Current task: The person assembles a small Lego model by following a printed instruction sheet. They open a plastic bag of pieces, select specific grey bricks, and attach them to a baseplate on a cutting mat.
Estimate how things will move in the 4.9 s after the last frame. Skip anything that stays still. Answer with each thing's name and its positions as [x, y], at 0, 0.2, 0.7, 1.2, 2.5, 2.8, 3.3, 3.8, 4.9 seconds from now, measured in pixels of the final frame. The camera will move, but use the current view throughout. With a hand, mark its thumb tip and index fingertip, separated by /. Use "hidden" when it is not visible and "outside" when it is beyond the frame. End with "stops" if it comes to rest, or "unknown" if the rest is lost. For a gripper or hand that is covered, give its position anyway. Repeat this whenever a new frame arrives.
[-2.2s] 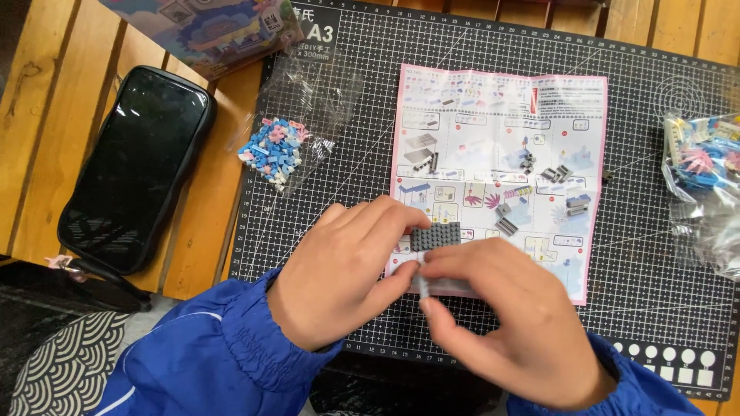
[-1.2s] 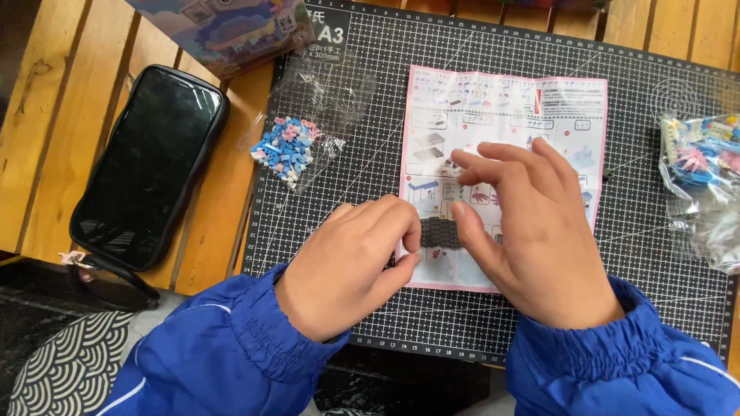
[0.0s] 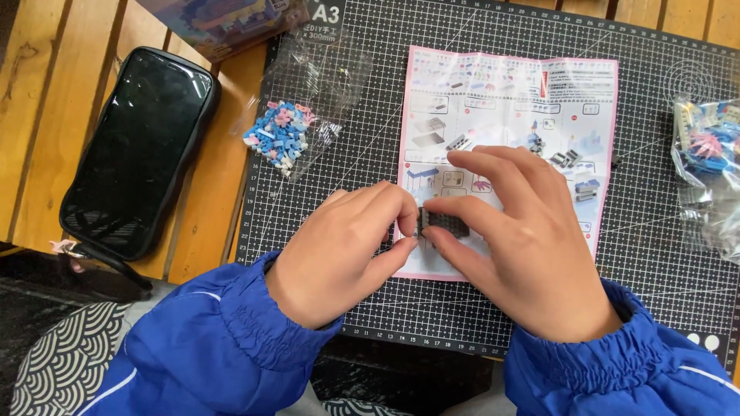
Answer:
left hand: [410, 240]/[404, 235] [410, 240]/[404, 236] [411, 238]/[403, 236] [415, 234]/[403, 232] [415, 235]/[403, 231] [414, 235]/[403, 231] [414, 234]/[402, 229] [413, 234]/[402, 229] [418, 234]/[414, 211]
right hand: [429, 231]/[435, 204] [428, 231]/[434, 204] [439, 226]/[436, 201] [436, 225]/[430, 199] [428, 215]/[426, 207] [426, 215]/[427, 207] [424, 213]/[428, 206] [423, 213]/[428, 204] [430, 215]/[431, 200]

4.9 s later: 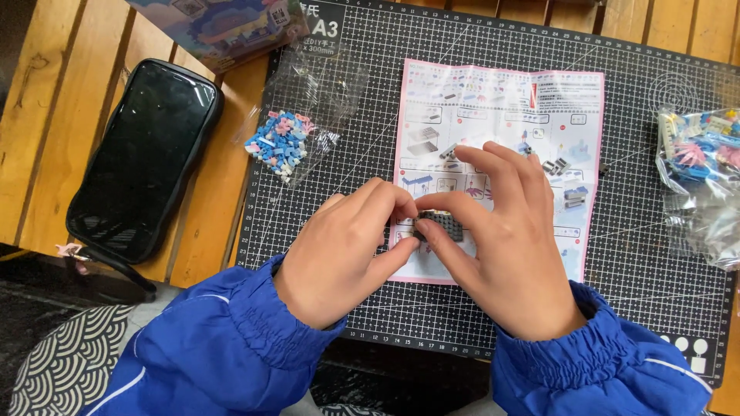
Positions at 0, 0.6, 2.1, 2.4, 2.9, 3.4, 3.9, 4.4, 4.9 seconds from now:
left hand: [413, 241]/[409, 218] [415, 242]/[417, 203] [420, 245]/[425, 210] [418, 252]/[423, 217] stops
right hand: [424, 223]/[425, 208] [430, 222]/[443, 199] [585, 183]/[583, 159] [572, 182]/[575, 172] [555, 181]/[567, 173] [549, 179]/[558, 169] [548, 176]/[561, 174] [559, 170]/[576, 169] [554, 179]/[560, 172]

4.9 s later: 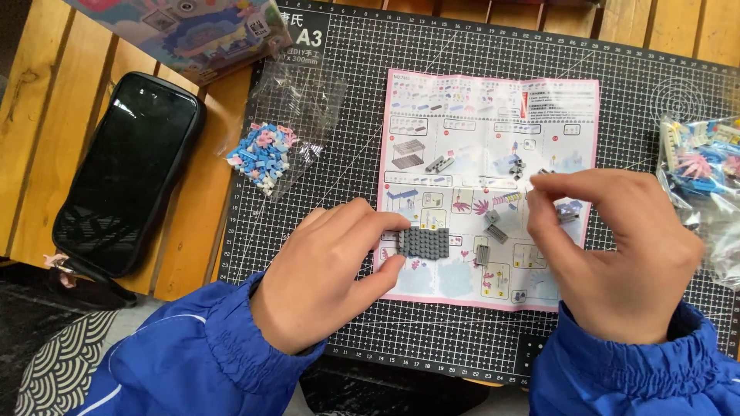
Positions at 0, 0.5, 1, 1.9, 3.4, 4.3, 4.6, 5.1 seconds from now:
right hand: [539, 186]/[544, 180] [520, 197]/[520, 178] [501, 201]/[511, 193] [501, 240]/[512, 227] [489, 249]/[494, 244] [488, 258]/[497, 256] [489, 263]/[494, 252] [561, 216]/[566, 213]

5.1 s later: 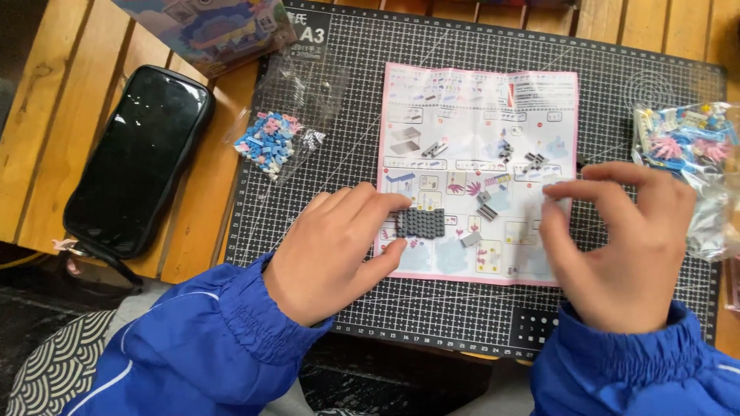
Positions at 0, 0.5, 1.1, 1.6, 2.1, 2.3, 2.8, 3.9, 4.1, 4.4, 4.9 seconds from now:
small grey brick: hidden hidden hidden [522, 169] [424, 253] [428, 254] [433, 260] [446, 230] [444, 231] [444, 231] hidden
left hand: [402, 243]/[406, 208] [402, 244]/[406, 204] [403, 244]/[407, 204] [407, 244]/[410, 208] [418, 262]/[418, 250] [417, 260]/[424, 249] [420, 263]/[425, 249] [428, 264]/[439, 222] stops
right hand: [550, 199]/[555, 195] [548, 159]/[545, 151] [508, 160]/[525, 158] [525, 169]/[535, 172] [434, 256]/[426, 251] [436, 257]/[427, 250] [437, 260]/[432, 251] [456, 235]/[460, 224] [453, 231]/[459, 224] [449, 233]/[462, 232] [474, 232]/[482, 219]

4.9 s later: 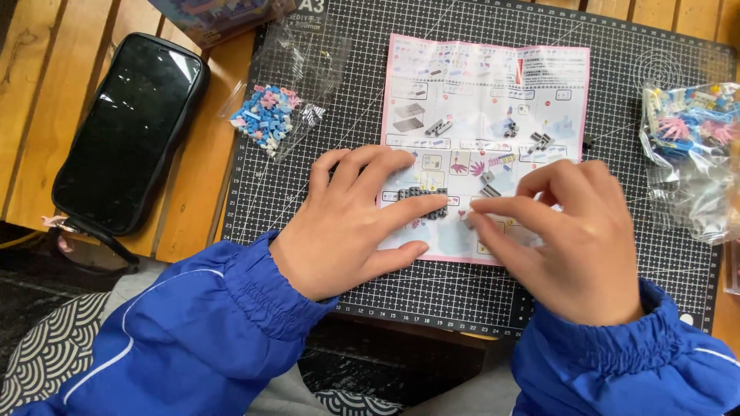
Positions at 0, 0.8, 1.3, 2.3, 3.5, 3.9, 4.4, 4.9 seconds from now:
small grey brick: hidden hidden [507, 135] [515, 144] [400, 215] [397, 213] hidden hidden
left hand: [424, 246]/[439, 201] [419, 236]/[435, 205] [419, 235]/[435, 206] [403, 235]/[407, 176] [393, 215]/[403, 190] [391, 207]/[404, 193] [392, 201]/[402, 193] [392, 199]/[401, 195]
right hand: [475, 214]/[483, 200] [555, 143]/[559, 132] [514, 135]/[526, 129] [531, 137]/[540, 140] [407, 215]/[415, 210] [407, 214]/[418, 213] [407, 206]/[418, 211] [400, 208]/[419, 212]

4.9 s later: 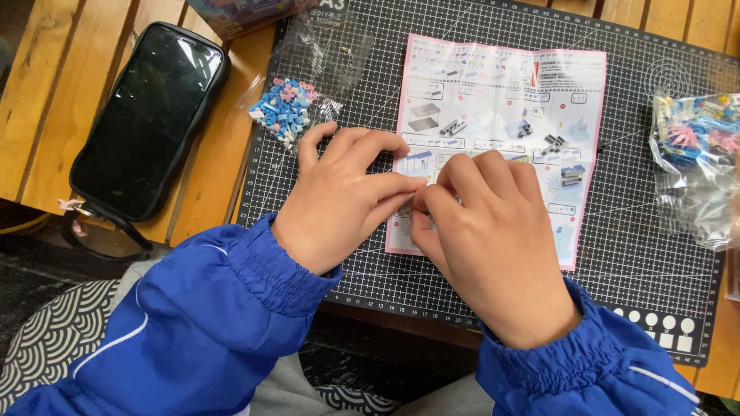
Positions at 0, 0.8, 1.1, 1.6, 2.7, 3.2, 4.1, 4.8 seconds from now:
left hand: [409, 196]/[418, 192] [410, 195]/[420, 187] [408, 209]/[420, 185] [416, 212]/[420, 186] stops
right hand: [418, 205]/[437, 209] [434, 218]/[441, 202] [440, 218]/[454, 175] [438, 214]/[444, 180] [437, 217]/[445, 179] [434, 230]/[429, 202] [442, 223]/[445, 196] [456, 220]/[465, 197]

